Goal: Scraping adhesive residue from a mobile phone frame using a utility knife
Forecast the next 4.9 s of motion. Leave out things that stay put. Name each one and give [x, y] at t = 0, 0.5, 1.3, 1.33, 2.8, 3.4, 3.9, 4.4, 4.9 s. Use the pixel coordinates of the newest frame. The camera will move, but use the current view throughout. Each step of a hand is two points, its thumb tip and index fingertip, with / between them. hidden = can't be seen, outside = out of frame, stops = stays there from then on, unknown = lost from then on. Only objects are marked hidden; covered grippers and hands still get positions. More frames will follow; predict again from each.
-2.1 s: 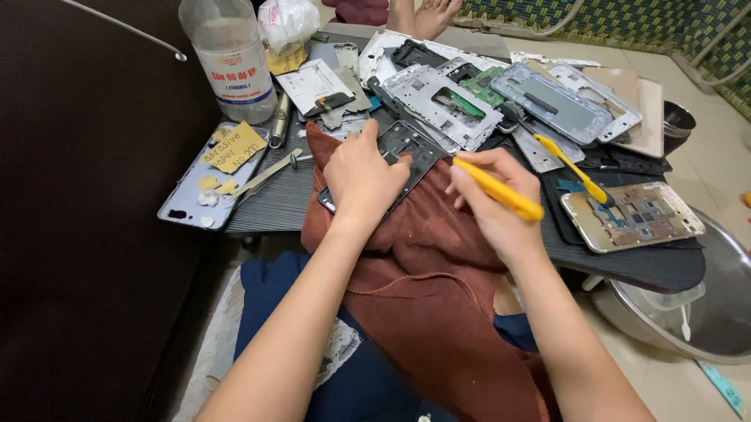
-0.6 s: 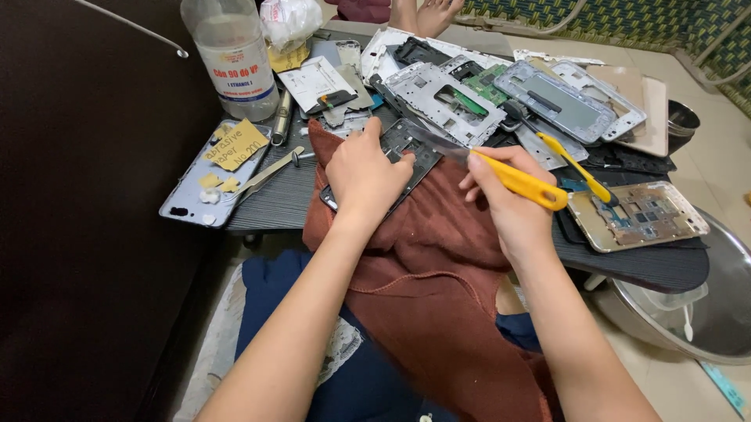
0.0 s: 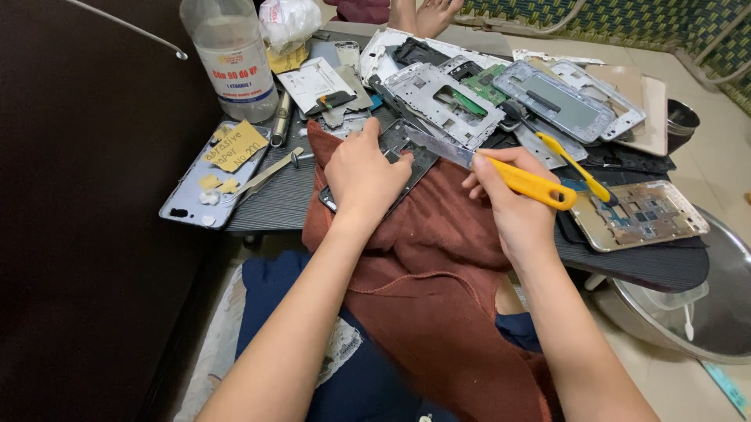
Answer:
right hand: [478, 159]/[479, 153] [475, 159]/[477, 150] [468, 167]/[471, 153] [468, 167]/[471, 153] [500, 153]/[494, 151] [501, 152]/[486, 145] [504, 154]/[492, 153] [496, 152]/[488, 147] [502, 156]/[492, 153]

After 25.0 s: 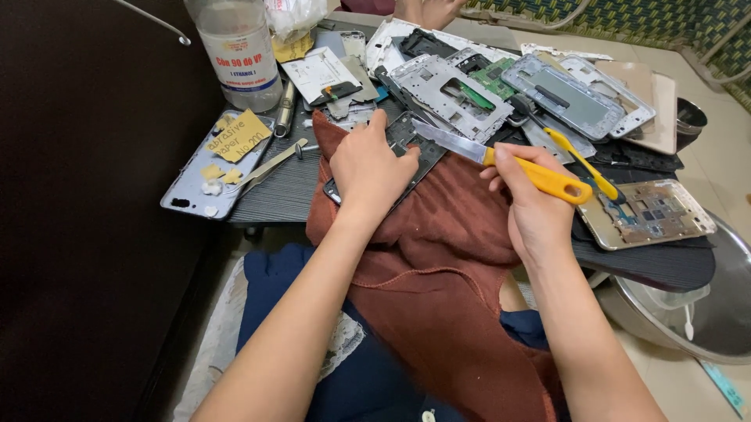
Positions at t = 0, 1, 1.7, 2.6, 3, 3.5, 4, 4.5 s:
right hand: [498, 149]/[499, 145] [490, 154]/[495, 145] [497, 153]/[499, 145] [488, 160]/[494, 146] [506, 152]/[504, 150] [495, 153]/[498, 148] [498, 153]/[499, 149] [505, 151]/[505, 150]

